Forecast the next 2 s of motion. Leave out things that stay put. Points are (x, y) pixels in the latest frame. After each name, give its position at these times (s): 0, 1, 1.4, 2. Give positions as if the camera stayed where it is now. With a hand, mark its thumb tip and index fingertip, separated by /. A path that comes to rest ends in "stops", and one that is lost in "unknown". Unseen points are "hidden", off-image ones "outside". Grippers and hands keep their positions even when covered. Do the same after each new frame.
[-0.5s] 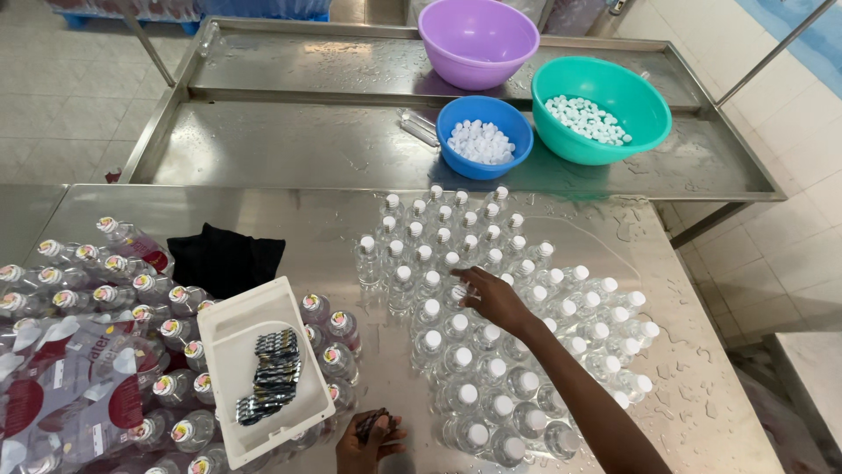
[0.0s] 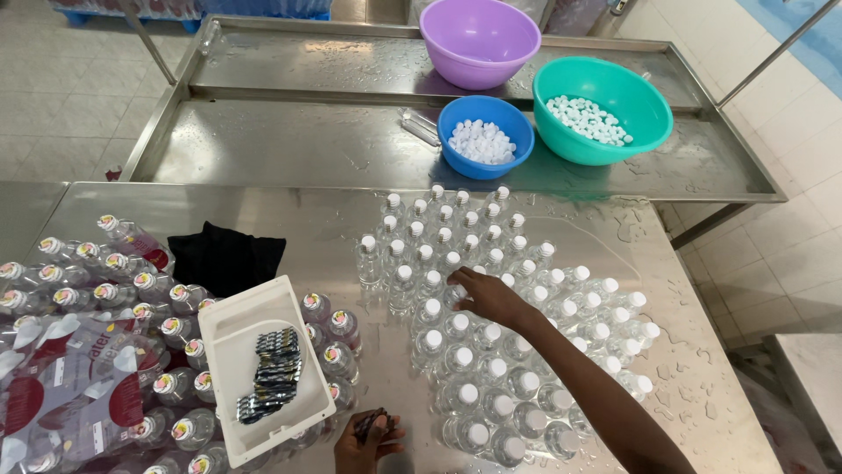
bunch of dark shiny cap seal sleeves: (370, 423) (366, 428) (365, 429) (390, 399)
left hand: (384, 423)/(382, 421) (381, 428)/(380, 427) (380, 431)/(378, 429) (385, 408)/(391, 398)

